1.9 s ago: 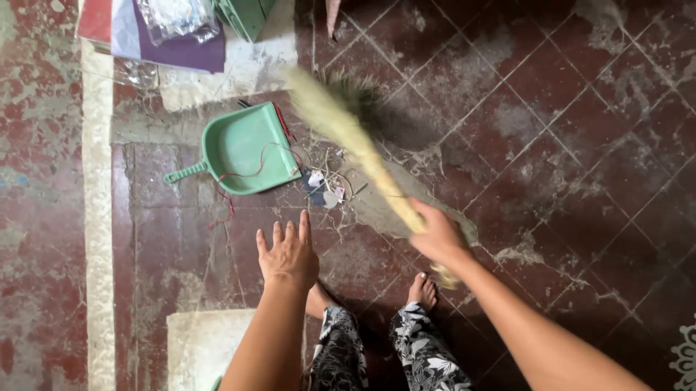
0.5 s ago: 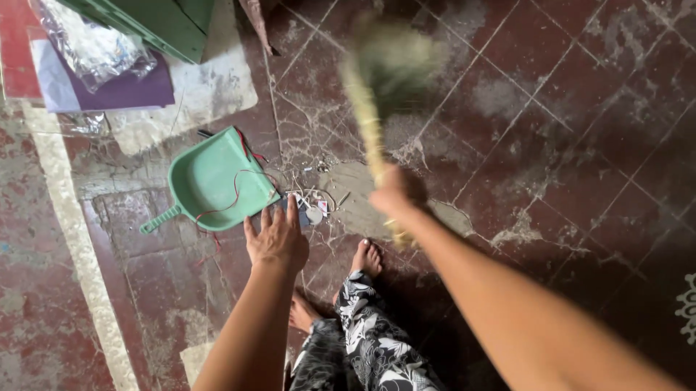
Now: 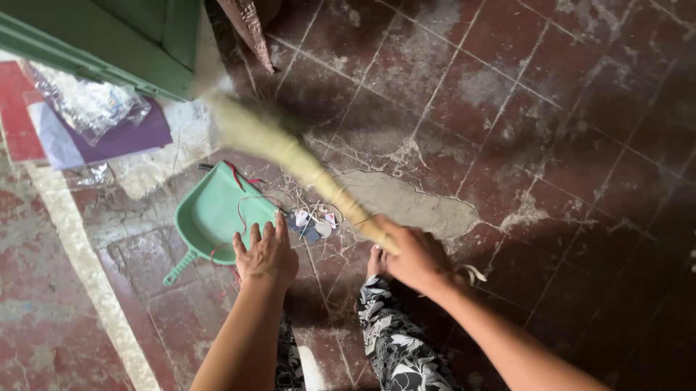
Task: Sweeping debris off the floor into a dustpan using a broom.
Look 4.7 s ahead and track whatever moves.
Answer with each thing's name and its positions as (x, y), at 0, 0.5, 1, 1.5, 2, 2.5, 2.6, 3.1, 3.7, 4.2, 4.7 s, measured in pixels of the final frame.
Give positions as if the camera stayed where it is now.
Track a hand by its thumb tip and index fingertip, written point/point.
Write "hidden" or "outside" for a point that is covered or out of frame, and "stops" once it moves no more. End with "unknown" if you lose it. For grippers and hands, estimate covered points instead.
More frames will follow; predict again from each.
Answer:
straw hand broom: (307, 171) (297, 151) (292, 167) (294, 189) (395, 252) (325, 257) (301, 252) (395, 359) (275, 266) (354, 370) (263, 289)
left hand: (289, 252)/(277, 212) (229, 247)/(235, 208) (225, 249)/(237, 211) (235, 257)/(249, 224) (223, 287)/(244, 252) (223, 281)/(245, 248) (225, 281)/(248, 250) (225, 286)/(252, 261) (221, 291)/(251, 267) (218, 302)/(248, 276) (212, 302)/(244, 277)
right hand: (391, 251)/(373, 218) (321, 223)/(322, 201) (317, 264)/(324, 221) (308, 265)/(317, 241) (374, 315)/(393, 291) (308, 333)/(321, 306) (295, 342)/(309, 307) outside/(361, 381) (242, 358)/(270, 325) outside/(319, 388) outside/(249, 358)

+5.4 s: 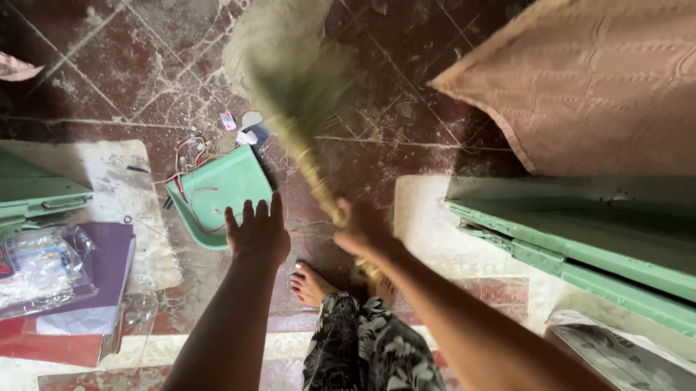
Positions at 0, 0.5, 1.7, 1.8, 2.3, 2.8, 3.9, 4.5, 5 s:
straw hand broom: (304, 154) (439, 132) (533, 136) (498, 144) (371, 141) (518, 177) (323, 195) (291, 212) (324, 160)
left hand: (280, 228)/(275, 191) (299, 228)/(292, 191) (362, 239)/(361, 196) (380, 241)/(378, 195) (330, 243)/(336, 204) (334, 250)/(342, 214) (267, 276)/(271, 242) (267, 279)/(268, 244) (255, 262)/(252, 229)
right hand: (352, 237)/(343, 214) (440, 221)/(444, 179) (446, 201)/(446, 189) (434, 203)/(436, 192) (382, 215)/(378, 182) (478, 200)/(478, 204) (341, 293)/(345, 252) (362, 289)/(350, 248) (348, 231)/(349, 201)

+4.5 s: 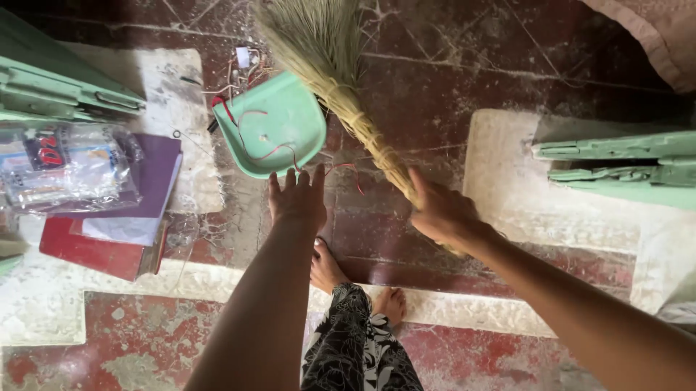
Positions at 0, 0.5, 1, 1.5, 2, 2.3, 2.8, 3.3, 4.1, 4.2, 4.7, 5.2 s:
straw hand broom: (350, 112) (393, 61) (347, 76) (342, 74) (402, 28) (316, 8) (288, 101) outside (300, 46) outside (316, 121) (456, 79)
green plastic dustpan: (270, 125) (270, 125) (270, 125) (270, 125) (277, 135) (276, 139) (272, 150) (278, 180) (263, 178) (262, 176) (263, 191) (257, 199)
crumpled white wrapper: (293, 68) (293, 68) (293, 68) (293, 68) (303, 97) (305, 103) (305, 122) (304, 141) (292, 140) (291, 137) (297, 154) (295, 162)
thin red string: (261, 155) (261, 155) (261, 155) (261, 155) (252, 163) (250, 165) (249, 175) (257, 204) (245, 204) stops
left hand: (313, 200)/(317, 162) (300, 186)/(300, 150) (313, 148)/(288, 122) (313, 190)/(304, 161) (289, 197)/(267, 194) (287, 207)/(267, 196) (288, 218)/(269, 208) (298, 245)/(284, 235) (285, 243)/(264, 236) (283, 245)/(261, 234) (272, 263)/(248, 241) (252, 273)/(240, 250)
right hand: (428, 214)/(416, 166) (413, 153)/(416, 119) (434, 176)/(435, 139) (390, 161)/(385, 135) (417, 104)/(430, 79) (343, 63)/(343, 24) (395, 152)/(382, 120) (307, 44)/(306, 15) (433, 89)/(410, 68) (427, 74)/(415, 49) (419, 176)/(400, 140) (480, 166)/(482, 139)

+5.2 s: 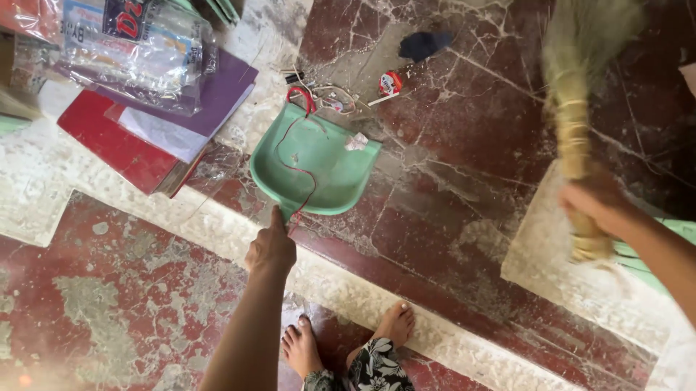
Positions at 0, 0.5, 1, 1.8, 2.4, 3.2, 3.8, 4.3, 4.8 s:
straw hand broom: (572, 114) (400, 165) (436, 143) (495, 186) (482, 182) (391, 208) (409, 156) (431, 219) (368, 221)
green plastic dustpan: (313, 162) (309, 166) (304, 189) (296, 195) (296, 195) (297, 202) (294, 206) (289, 213) (287, 220)
round red and white foil lid: (389, 83) (389, 83) (389, 83) (389, 83) (389, 83) (332, 179) (337, 181) (338, 186) (334, 187)
crumpled white wrapper: (357, 142) (351, 148) (349, 179) (340, 186) (341, 187) (344, 187) (340, 195) (335, 208) (333, 215)
thin red string: (291, 166) (286, 171) (282, 187) (275, 193) (276, 196) (275, 202) (274, 205) (272, 211) (268, 216)
left hand: (281, 235)/(275, 207) (281, 233)/(272, 206) (261, 252)/(260, 225) (253, 260)/(251, 232) (251, 264)/(248, 233) (250, 270)/(252, 245) (237, 276)/(248, 246) (230, 284)/(244, 248) (230, 289)/(242, 255)
right hand: (564, 208)/(571, 183) (452, 280)/(453, 241) (441, 248)/(447, 215) (479, 283)/(489, 250) (513, 323)/(527, 287) (479, 344)/(472, 311) (433, 264)/(436, 232) (464, 374)/(474, 340) (399, 345)/(397, 308)

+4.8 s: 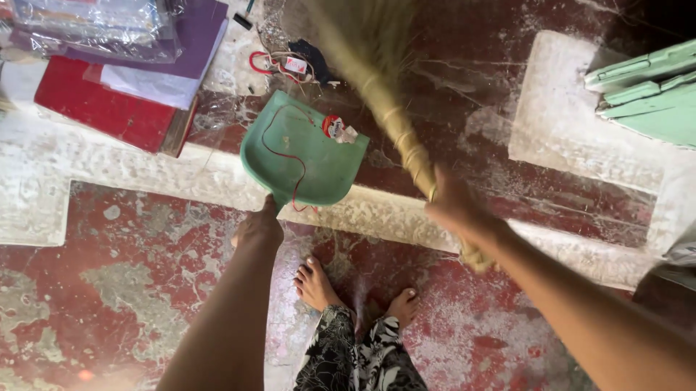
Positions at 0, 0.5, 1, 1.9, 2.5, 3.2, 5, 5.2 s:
straw hand broom: (389, 114) (509, 133) (433, 164) (460, 193) (562, 168) (525, 169) hidden (508, 218)
green plastic dustpan: (303, 151) (311, 161) (346, 175) (372, 182) (373, 185) (368, 186) (362, 183) (371, 189)
round red and white foil lid: (333, 127) (334, 130) (368, 149) (393, 151) (397, 154) (399, 158) (401, 161) (407, 161)
crumpled white wrapper: (347, 135) (353, 140) (392, 163) (416, 173) (414, 177) (409, 185) (404, 190) (411, 192)
thin red string: (283, 155) (289, 171) (332, 178) (355, 189) (354, 193) (345, 196) (335, 184) (344, 189)
left hand: (269, 225)/(270, 194) (276, 240)/(278, 205) (306, 240)/(308, 215) (333, 244)/(336, 219) (340, 255)/(339, 224) (330, 250)/(330, 219) (308, 231)/(317, 204) (317, 233)/(325, 211)
right hand: (445, 218)/(434, 190) (537, 252)/(542, 217) (491, 280)/(482, 240) (517, 303)/(511, 269) (560, 247)/(562, 227) (552, 277)/(559, 269) unknown

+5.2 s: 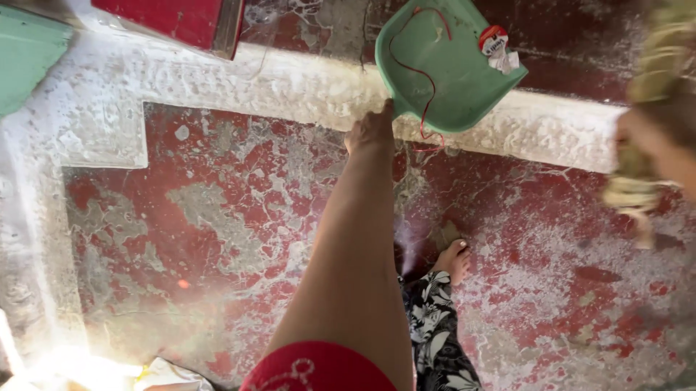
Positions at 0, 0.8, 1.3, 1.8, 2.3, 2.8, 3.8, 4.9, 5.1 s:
straw hand broom: (658, 76) (574, 103) (526, 118) (687, 142) (484, 128) (639, 105) (636, 54) outside outside
green plastic dustpan: (448, 65) (457, 69) (440, 70) (454, 76) (446, 74) (456, 68) (461, 74) outside outside
round red and white foil lid: (493, 40) (503, 45) (482, 56) (463, 66) (465, 63) (466, 59) (469, 62) outside outside
crumpled white wrapper: (503, 61) (516, 63) (495, 81) (475, 98) (476, 94) (477, 90) (484, 90) outside outside
thin red string: (413, 70) (423, 85) (418, 83) (421, 83) (421, 75) (429, 80) (431, 89) (481, 8) outside
left hand: (381, 127)/(390, 103) (399, 139)/(401, 120) (386, 139)/(393, 110) (380, 130)/(392, 101) (377, 132)/(390, 94) (377, 133)/(390, 97) (403, 128)/(394, 97) (448, 55)/(433, 31) (445, 39)/(433, 21)

